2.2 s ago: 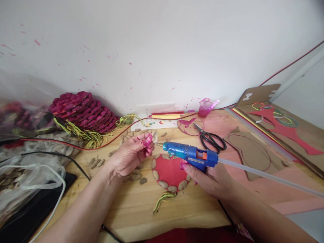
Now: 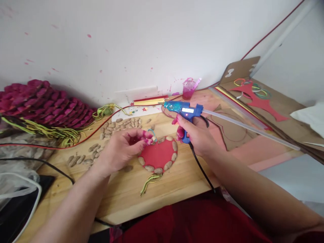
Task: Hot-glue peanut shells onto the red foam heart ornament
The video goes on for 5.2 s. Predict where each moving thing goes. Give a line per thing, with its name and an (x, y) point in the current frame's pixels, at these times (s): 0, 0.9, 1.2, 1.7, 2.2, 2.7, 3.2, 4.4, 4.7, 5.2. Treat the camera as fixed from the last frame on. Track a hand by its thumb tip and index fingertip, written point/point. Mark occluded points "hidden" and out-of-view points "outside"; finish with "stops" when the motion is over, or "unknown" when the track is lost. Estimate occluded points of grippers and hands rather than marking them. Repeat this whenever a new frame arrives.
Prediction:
blue hot glue gun: (185, 111) (184, 114) (184, 114) (184, 114) (183, 114) (183, 115) (183, 114) (182, 115) (182, 115) (180, 116)
peanut shell: (153, 139) (170, 143) stops
left hand: (154, 142)/(151, 137) (164, 144)/(166, 144) (164, 145)/(167, 145) (164, 144)/(166, 144) (163, 144)/(165, 143) (163, 144)/(166, 142) (162, 142)/(166, 143) (163, 142)/(165, 148) stops
right hand: (175, 113)/(177, 122) (175, 115)/(173, 119) (174, 115)/(174, 120) (174, 116)/(174, 120) (174, 116)/(174, 121) (173, 116)/(173, 121) (173, 116)/(173, 121) (172, 117)/(172, 121) (173, 117)/(172, 120) (170, 119)/(169, 127)

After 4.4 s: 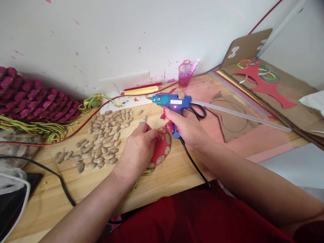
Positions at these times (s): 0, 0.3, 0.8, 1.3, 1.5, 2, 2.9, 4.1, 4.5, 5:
blue hot glue gun: (174, 105) (174, 105) (171, 106) (172, 106) (174, 105) (172, 106) (165, 108) (168, 106) (166, 107) (163, 111)
red foam heart ornament with tassel: (156, 148) (156, 148) (156, 148) (156, 148) (156, 148) (152, 146) (148, 152) (148, 148) stops
peanut shell: (161, 136) (162, 137) (161, 137) (159, 139) (158, 148) stops
left hand: (155, 135)/(158, 141) (155, 134)/(158, 140) (155, 135)/(159, 139) (147, 136)/(155, 134) (144, 142)/(156, 135) (158, 148)/(162, 137) (137, 152)/(135, 127) (93, 162)/(103, 152) (127, 169)/(129, 161) (125, 177)/(125, 166)
right hand: (162, 107)/(163, 112) (162, 107)/(163, 111) (160, 110)/(160, 118) (160, 109)/(161, 115) (161, 108)/(162, 116) (160, 110)/(160, 116) (152, 114)/(155, 119) (155, 111)/(158, 119) (154, 113)/(157, 118) (149, 116)/(157, 122)

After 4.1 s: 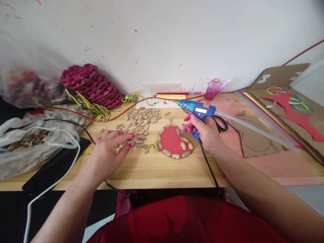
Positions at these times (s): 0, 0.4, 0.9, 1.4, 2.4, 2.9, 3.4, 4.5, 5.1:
blue hot glue gun: (199, 112) (198, 112) (195, 114) (193, 115) (179, 132) (185, 127) (195, 116) (198, 115) (200, 113)
left hand: (131, 142)/(137, 137) (151, 156)/(153, 150) (150, 161)/(151, 152) (152, 156)/(150, 159) (148, 167)/(149, 172) (151, 176)/(147, 183) (151, 159)/(157, 150) (115, 146)/(116, 152) (95, 137)/(99, 141)
right hand: (189, 113)/(186, 121) (187, 115)/(186, 120) (185, 116)/(185, 123) (183, 118)/(185, 124) (171, 140)/(169, 139) (178, 132)/(176, 135) (186, 119)/(189, 128) (186, 116)/(189, 124) (189, 117)/(190, 123)

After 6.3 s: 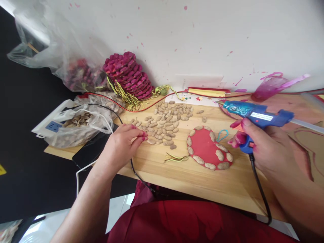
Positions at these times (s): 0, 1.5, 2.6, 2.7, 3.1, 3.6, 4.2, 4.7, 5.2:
blue hot glue gun: (257, 117) (249, 118) stops
peanut shell: (151, 141) (207, 132) stops
left hand: (144, 136)/(147, 136) (201, 131)/(198, 132) (198, 129)/(201, 130) (196, 127)/(200, 127) (201, 130)/(204, 132) (199, 130)/(205, 131) (200, 120)/(197, 126) stops
right hand: (239, 118)/(235, 125) (238, 117)/(232, 131) (240, 117)/(233, 130) (240, 117)/(233, 130) (239, 117)/(231, 130) (238, 118)/(230, 129) (238, 117)/(232, 130) stops

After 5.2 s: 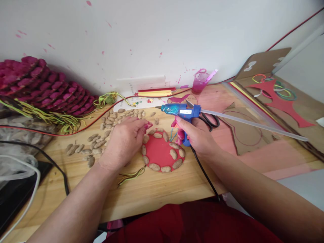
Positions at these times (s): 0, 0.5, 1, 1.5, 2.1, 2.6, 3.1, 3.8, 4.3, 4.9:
left hand: (146, 125)/(147, 133) (149, 134)/(155, 132) (151, 134)/(157, 134) (150, 133)/(156, 132) (148, 126)/(150, 132) (149, 127)/(149, 133) (149, 131)/(154, 131) (154, 135)/(156, 137) stops

